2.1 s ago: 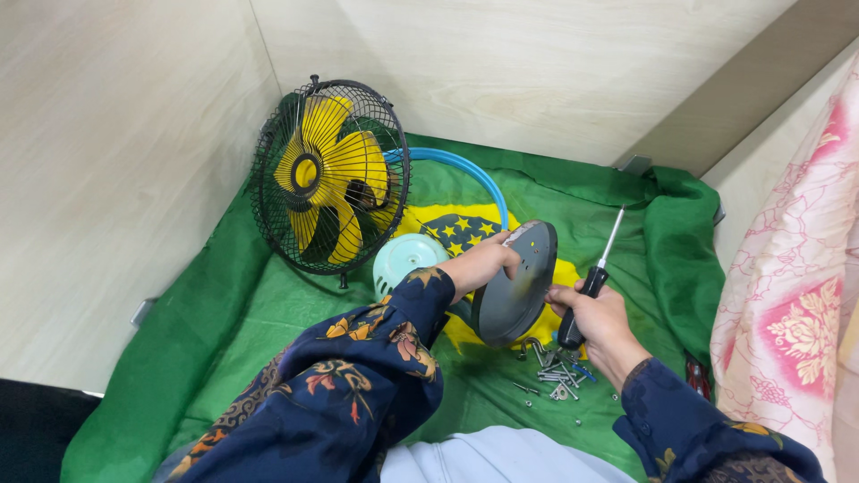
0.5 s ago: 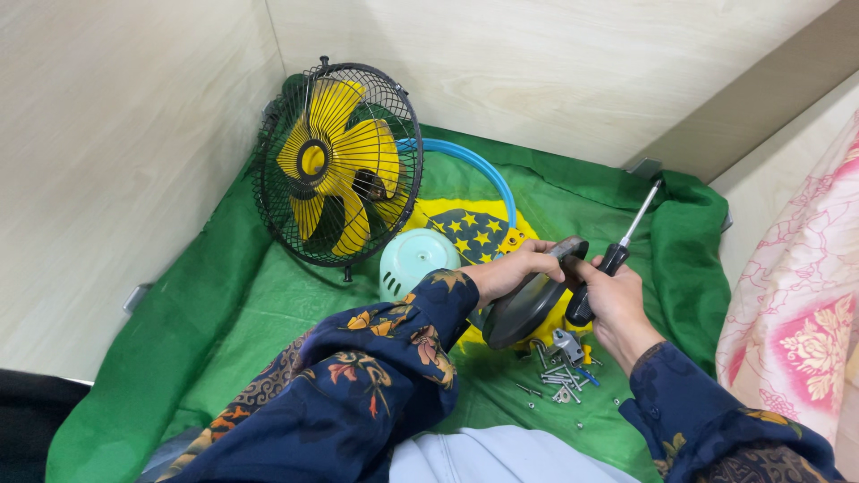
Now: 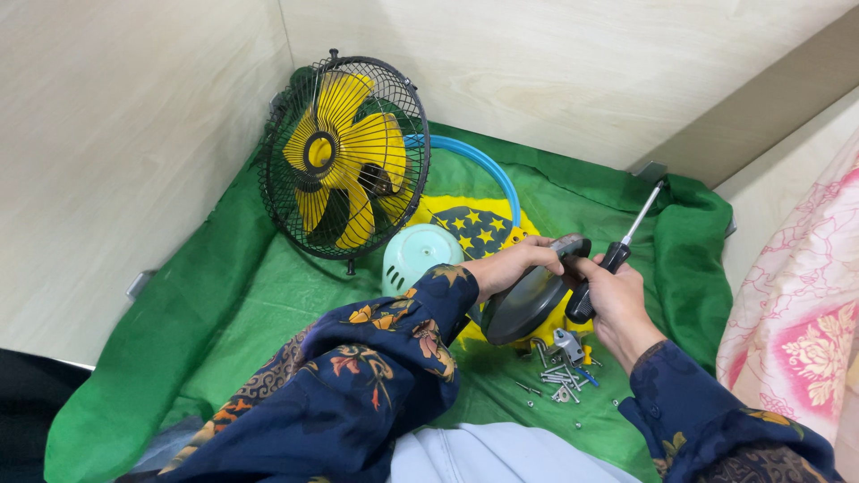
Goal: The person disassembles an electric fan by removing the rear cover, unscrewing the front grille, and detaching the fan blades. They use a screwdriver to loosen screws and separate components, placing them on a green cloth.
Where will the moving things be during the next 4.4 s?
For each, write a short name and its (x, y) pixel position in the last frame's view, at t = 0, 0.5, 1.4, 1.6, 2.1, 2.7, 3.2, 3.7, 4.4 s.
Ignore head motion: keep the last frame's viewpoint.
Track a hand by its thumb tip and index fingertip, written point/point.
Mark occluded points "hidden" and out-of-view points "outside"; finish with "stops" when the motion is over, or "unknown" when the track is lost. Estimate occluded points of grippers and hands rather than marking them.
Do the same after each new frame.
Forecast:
black-handled screwdriver: (615, 256) (640, 283) (669, 334) (660, 335) (691, 327) (691, 299) (670, 306) (651, 301) (625, 288)
round metal base plate: (533, 293) (532, 290) (564, 303) (601, 319) (590, 300) (633, 252) (612, 262) (602, 269) (594, 268)
mint green motor cover: (421, 259) (421, 259) (421, 259) (421, 259) (421, 259) (432, 267) (438, 266) stops
left hand: (559, 266)/(565, 255) (549, 258)/(551, 254) (552, 292)/(580, 266) (565, 327)/(617, 304) (540, 332)/(572, 281) (458, 304)/(462, 243) stops
right hand: (577, 258)/(592, 262) (598, 287)/(618, 285) (634, 314)/(632, 326) (672, 286)/(656, 319) (648, 311)/(653, 305) (668, 270)/(667, 264) (639, 280)/(641, 281) (615, 292)/(632, 297) (583, 292)/(606, 287)

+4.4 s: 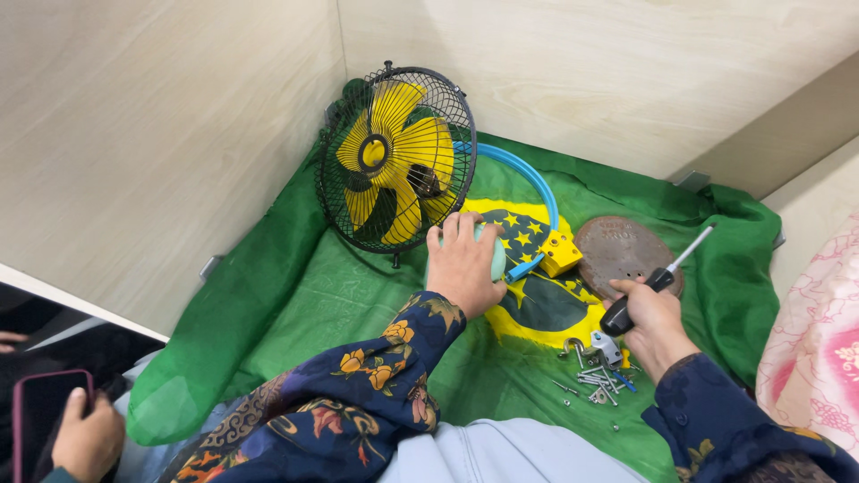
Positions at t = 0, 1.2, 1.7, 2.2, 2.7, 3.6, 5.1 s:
black-handled screwdriver: (658, 280) (598, 226) (628, 231) (633, 240) (648, 265) (562, 249) (559, 235)
mint green motor cover: (472, 254) (469, 255) (476, 252) (477, 259) (475, 260) (475, 272) (522, 257)
blue curved arm with yellow bracket: (536, 177) (540, 164) (570, 154) (589, 162) (604, 184) (600, 178) (600, 178)
left hand: (497, 284)/(497, 230) (507, 269)/(495, 231) (511, 271)/(499, 233) (512, 275)/(502, 236) (509, 274)/(499, 235) (490, 309)/(490, 226) (520, 306)/(546, 204)
right hand: (615, 283)/(639, 279) (552, 256)/(584, 246) (571, 256)/(607, 251) (574, 251)/(609, 256) (593, 274)/(627, 278) (525, 264)/(542, 270) (519, 286)/(548, 246)

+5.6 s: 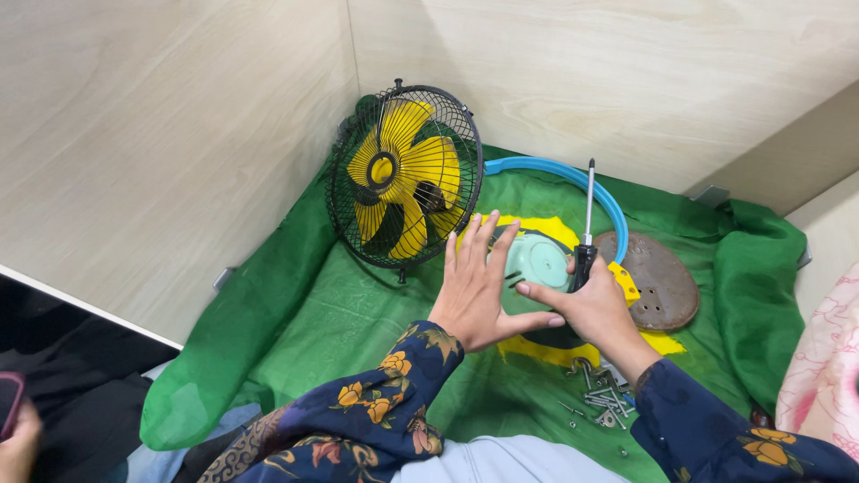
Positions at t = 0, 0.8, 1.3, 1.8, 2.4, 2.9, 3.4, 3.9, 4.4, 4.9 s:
black-handled screwdriver: (585, 250) (611, 185) (605, 192) (519, 191) (497, 194) (513, 211) (527, 280) (551, 284) (532, 288) (532, 306)
mint green motor cover: (533, 272) (554, 216) (564, 224) (576, 222) stops
black caged fan with yellow blades: (404, 176) (404, 176) (404, 176) (404, 176) (406, 177) (417, 188) (442, 210) (441, 219) (425, 233) (419, 247)
left hand: (555, 323)/(510, 219) (489, 289)/(476, 233) (487, 287)/(479, 232) (474, 271)/(442, 216) (407, 252)/(360, 259) (359, 257)/(404, 271) (365, 233)/(397, 242) (391, 237)/(406, 238) (392, 268)/(411, 277) (403, 301)/(416, 304)
right hand: (525, 289)/(572, 272) (548, 222)/(601, 207) (554, 227)/(602, 215) (478, 211)/(500, 215) (469, 201)/(465, 206) (489, 227)/(474, 218) (519, 264)/(496, 263) (520, 283)/(521, 291) (488, 302)/(510, 307) (487, 322)/(511, 318)

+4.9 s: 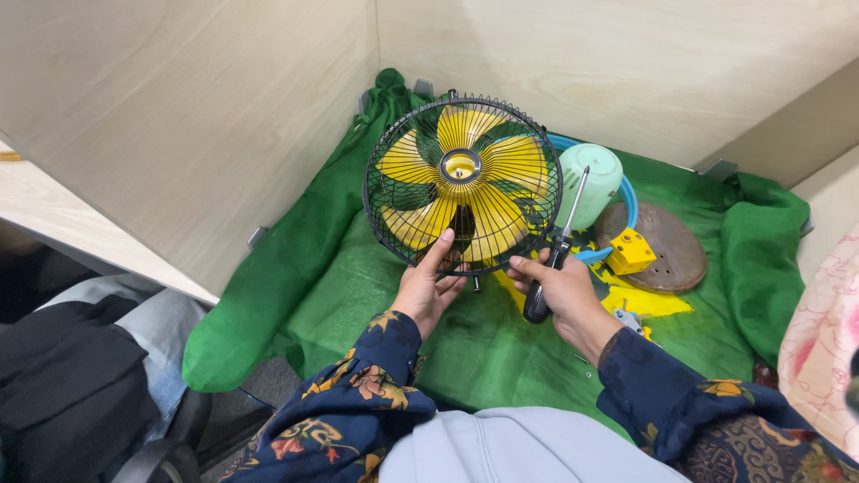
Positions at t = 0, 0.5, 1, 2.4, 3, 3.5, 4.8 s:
black-handled screwdriver: (561, 244) (566, 252) (594, 230) (586, 214) (585, 215) (584, 216) (542, 242)
black caged fan with yellow blades: (463, 184) (462, 185) (465, 184) (467, 183) (467, 182) (468, 182) (480, 175)
left hand: (447, 235)/(453, 243) (447, 240)/(456, 251) (443, 236)/(450, 244) (434, 222)/(445, 233) (436, 223)/(446, 232) (434, 221)/(443, 229) (486, 227)/(458, 230)
right hand: (519, 260)/(540, 257) (528, 263)/(545, 263) (547, 235)/(568, 237) (544, 240)/(564, 235) (545, 240)/(565, 237) (547, 244)/(562, 238) (502, 265)/(526, 268)

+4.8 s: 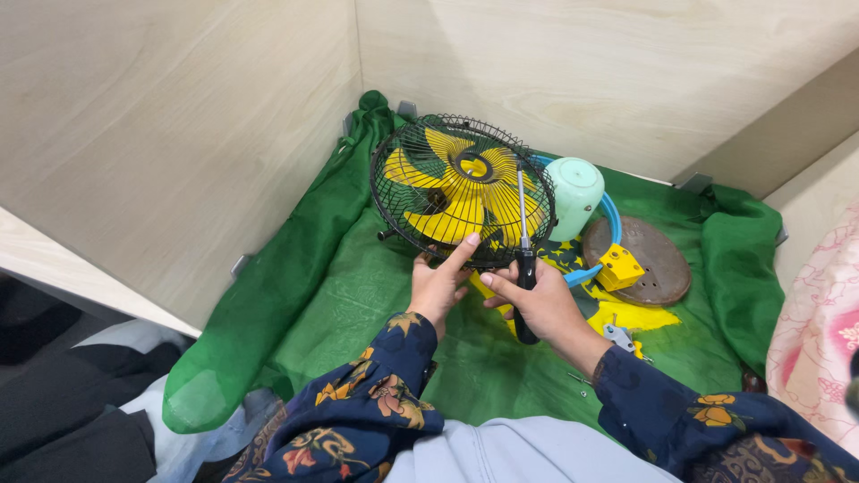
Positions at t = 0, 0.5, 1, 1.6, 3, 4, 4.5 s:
black-handled screwdriver: (526, 255) (589, 240) (593, 231) (575, 228) (600, 224) (574, 208) (563, 229)
black caged fan with yellow blades: (463, 192) (465, 180) (452, 191) (459, 189) (445, 193) (435, 193) (429, 194)
left hand: (472, 242)/(445, 245) (475, 218)/(427, 236) (425, 204)/(392, 227) (460, 216)/(406, 225) (411, 213)/(340, 236) (439, 242)/(402, 266) (425, 241)/(410, 252)
right hand: (489, 278)/(513, 281) (545, 252)/(568, 257) (548, 243)/(568, 249) (534, 242)/(552, 249) (567, 244)/(573, 245) (538, 227)/(549, 225) (521, 244)/(542, 249)

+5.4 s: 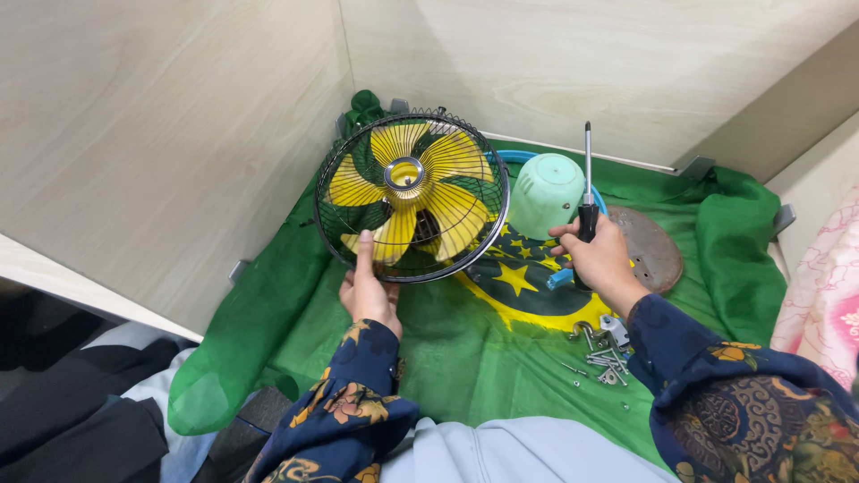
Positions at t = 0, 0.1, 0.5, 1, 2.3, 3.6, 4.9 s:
black-handled screwdriver: (588, 209) (583, 212) (550, 177) (546, 167) (525, 201) (532, 229) (520, 235)
left hand: (364, 235)/(366, 252) (349, 236)/(347, 260) (399, 234)/(394, 242) (398, 234)/(383, 234) (396, 227)/(376, 238) (368, 264)/(378, 271) (384, 248)/(395, 253)
right hand: (565, 237)/(565, 231) (560, 239)/(563, 232) (516, 202)/(528, 198) (512, 188)/(530, 188) (485, 212)/(506, 221) (489, 250)/(511, 247) (483, 245)/(502, 244)

